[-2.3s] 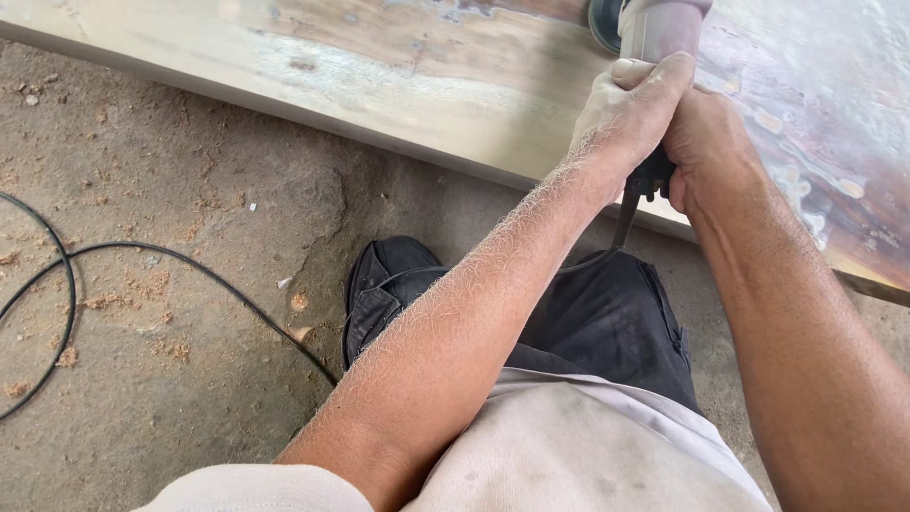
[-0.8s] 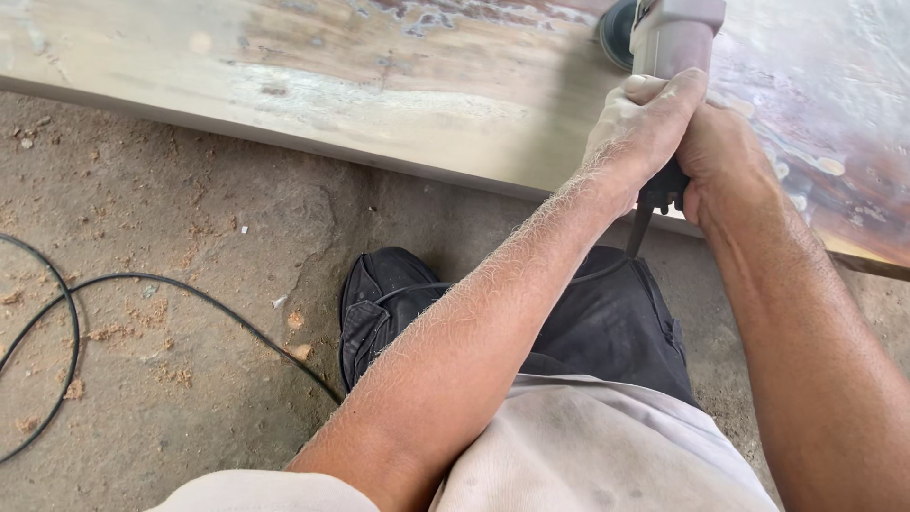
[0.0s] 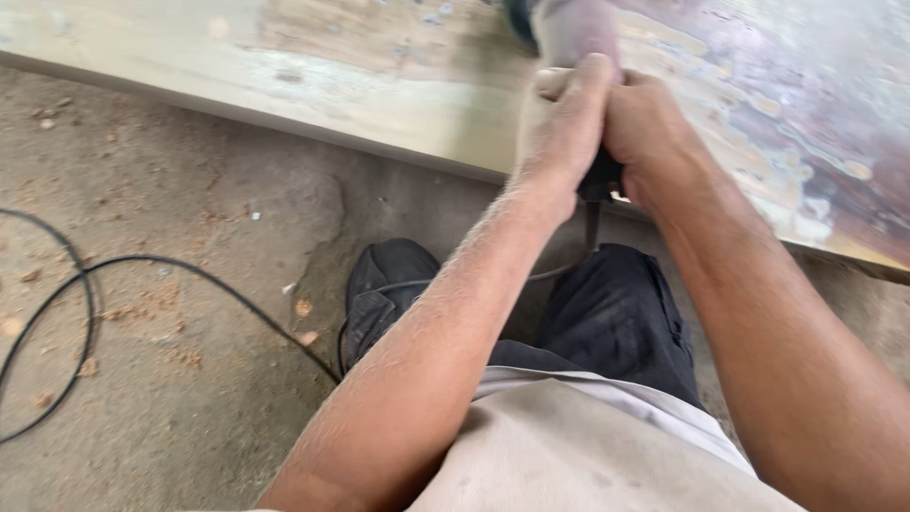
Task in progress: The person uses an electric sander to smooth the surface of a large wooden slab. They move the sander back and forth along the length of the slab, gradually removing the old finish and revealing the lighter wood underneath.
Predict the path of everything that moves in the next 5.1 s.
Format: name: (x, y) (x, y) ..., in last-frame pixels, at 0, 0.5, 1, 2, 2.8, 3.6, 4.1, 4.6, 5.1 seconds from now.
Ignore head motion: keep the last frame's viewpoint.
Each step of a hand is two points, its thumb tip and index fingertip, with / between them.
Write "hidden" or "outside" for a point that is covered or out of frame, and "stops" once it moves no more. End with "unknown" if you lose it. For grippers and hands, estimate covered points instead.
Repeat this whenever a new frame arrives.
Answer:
corded grey and maroon electric sander: (583, 60) (736, 93) (609, 46) (579, 53) (501, 48) (645, 41) (544, 14) (398, 34) (605, 5)
left hand: (606, 67)/(617, 92) (770, 93)/(722, 107) (634, 55)/(634, 78) (602, 63)/(601, 84) (522, 44)/(531, 63) (676, 43)/(652, 58) (567, 19)/(577, 46) (412, 44)/(437, 60) (633, 9)/(625, 31)
right hand: (560, 83)/(567, 91) (720, 106)/(710, 135) (586, 65)/(601, 95) (569, 82)/(566, 102) (473, 69)/(483, 78) (633, 60)/(630, 92) (516, 34)/(521, 60) (376, 75)/(400, 87) (582, 22)/(580, 59)

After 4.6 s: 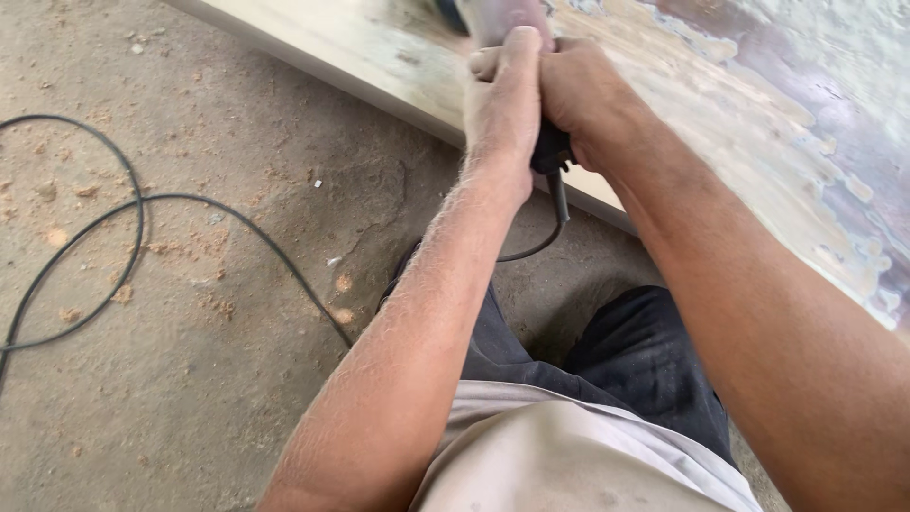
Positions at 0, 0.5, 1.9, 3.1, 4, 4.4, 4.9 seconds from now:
corded grey and maroon electric sander: (518, 31) (722, 35) (649, 20) (656, 12) (649, 58) (571, 73) (591, 4)
left hand: (532, 43)/(545, 63) (752, 43)/(729, 65) outside/(655, 35) outside/(646, 23) outside outside/(564, 11) outside/(609, 26)
right hand: (490, 66)/(504, 83) (699, 48)/(684, 84) (601, 24)/(599, 46) (613, 5)/(620, 52) outside/(612, 24) (515, 7)/(516, 37) (547, 15)/(553, 51)

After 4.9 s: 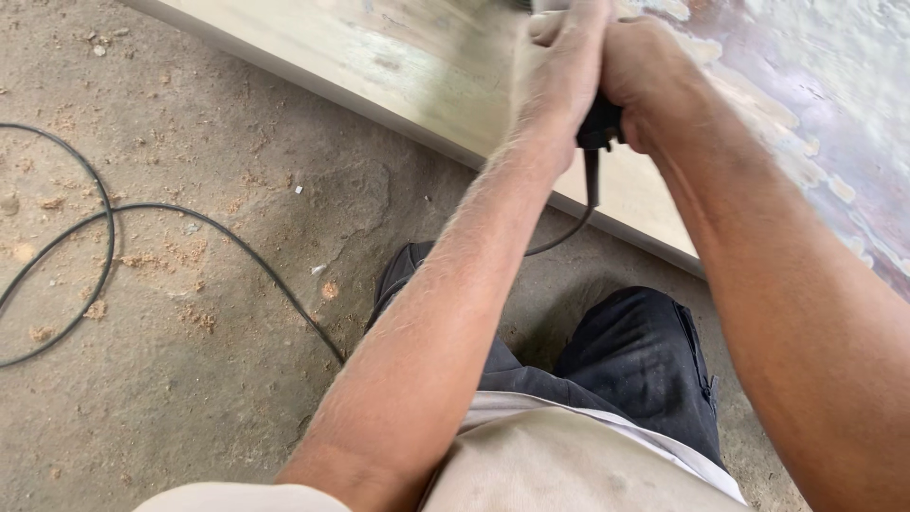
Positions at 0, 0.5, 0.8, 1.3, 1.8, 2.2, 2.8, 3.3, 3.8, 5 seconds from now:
corded grey and maroon electric sander: (586, 14) (607, 35) (633, 31) (512, 38) (605, 33) (636, 61) (638, 79) (618, 60) (664, 32) (669, 34)
left hand: outside/(604, 35) (632, 37)/(621, 75) (652, 37)/(643, 62) (528, 55)/(538, 74) (621, 43)/(620, 65) (666, 80)/(643, 94) (664, 87)/(655, 108) (643, 70)/(640, 109) (695, 34)/(681, 72) (697, 28)/(682, 69)
right hand: (542, 26)/(549, 60) (573, 61)/(577, 86) (594, 55)/(598, 78) (487, 77)/(508, 94) (564, 61)/(568, 76) (611, 92)/(620, 107) (604, 101)/(618, 120) (595, 78)/(597, 103) (629, 53)/(633, 88) (639, 44)/(627, 69)

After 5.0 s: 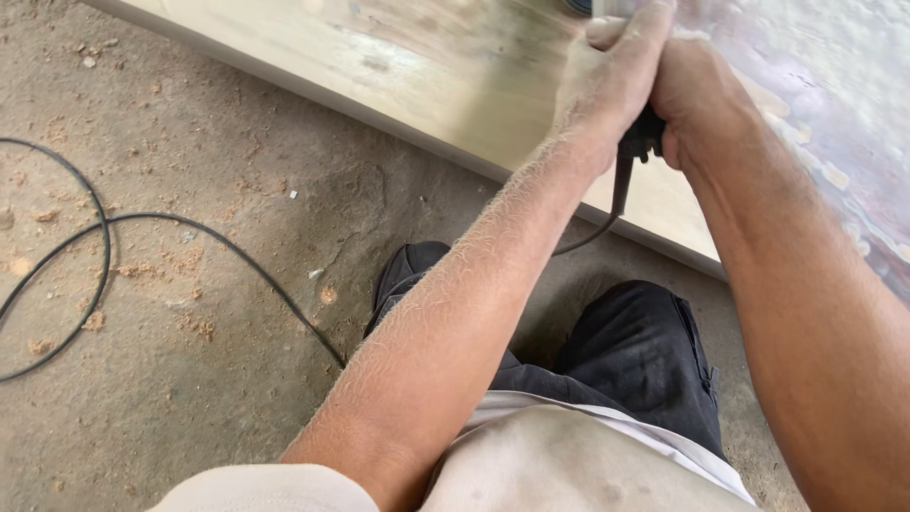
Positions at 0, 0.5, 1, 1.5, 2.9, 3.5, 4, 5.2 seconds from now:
corded grey and maroon electric sander: (637, 14) (585, 31) (602, 55) (567, 11) outside outside outside outside
left hand: (664, 7)/(654, 50) outside/(597, 23) outside/(612, 32) outside/(553, 21) outside outside/(909, 292) (615, 364)/(607, 362) outside
right hand: (606, 25)/(597, 51) outside/(553, 49) outside/(555, 28) (526, 20)/(518, 35) outside/(905, 288) outside/(905, 289) outside outside

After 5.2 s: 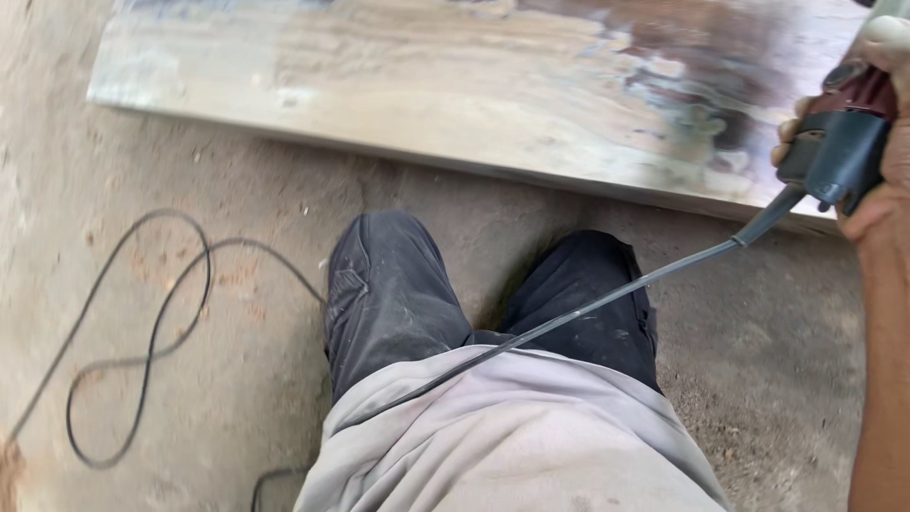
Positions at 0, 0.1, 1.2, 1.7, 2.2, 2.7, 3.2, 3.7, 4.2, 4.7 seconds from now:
corded grey and maroon electric sander: (870, 71) (830, 44) (708, 160) (740, 191) (629, 173) (780, 197) (679, 198) (599, 186) (715, 193) (677, 192)
left hand: (238, 422)/(253, 438) (222, 462)/(242, 470) (112, 401)/(130, 414) (665, 189)/(690, 269) (638, 179)/(642, 209) (795, 206)/(782, 233) (687, 207)/(677, 227) (599, 194)/(622, 218) (721, 205)/(720, 234) (687, 201)/(703, 236)
right hand: (861, 51)/(815, 69) (817, 45)/(778, 57) (664, 180)/(679, 178) (701, 198)/(719, 213) (607, 198)/(623, 210) (743, 211)/(752, 231) (645, 215)/(664, 228) (587, 218)/(606, 219) (685, 215)/(697, 222) (664, 223)/(677, 224)

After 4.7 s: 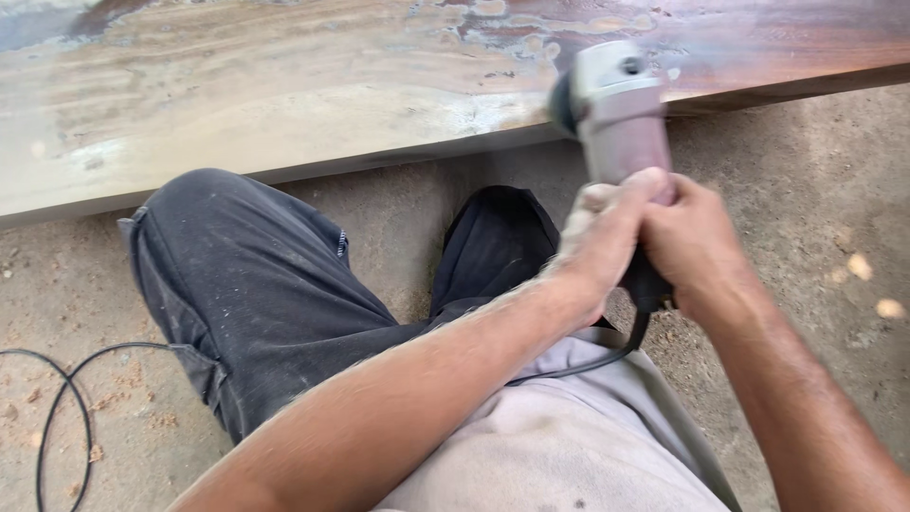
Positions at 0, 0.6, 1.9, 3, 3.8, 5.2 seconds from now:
corded grey and maroon electric sander: (630, 162) (670, 162) (732, 144) (656, 139) (632, 138) (553, 130)
left hand: (655, 175)/(660, 200) (692, 174)/(659, 192) (755, 153)/(716, 178) (681, 151)/(683, 185) (650, 154)/(643, 181) (573, 139)/(595, 161)
right hand: (626, 197)/(631, 192) (648, 194)/(659, 196) (702, 168)/(709, 183) (655, 169)/(652, 177) (619, 176)/(620, 179) (546, 168)/(557, 171)

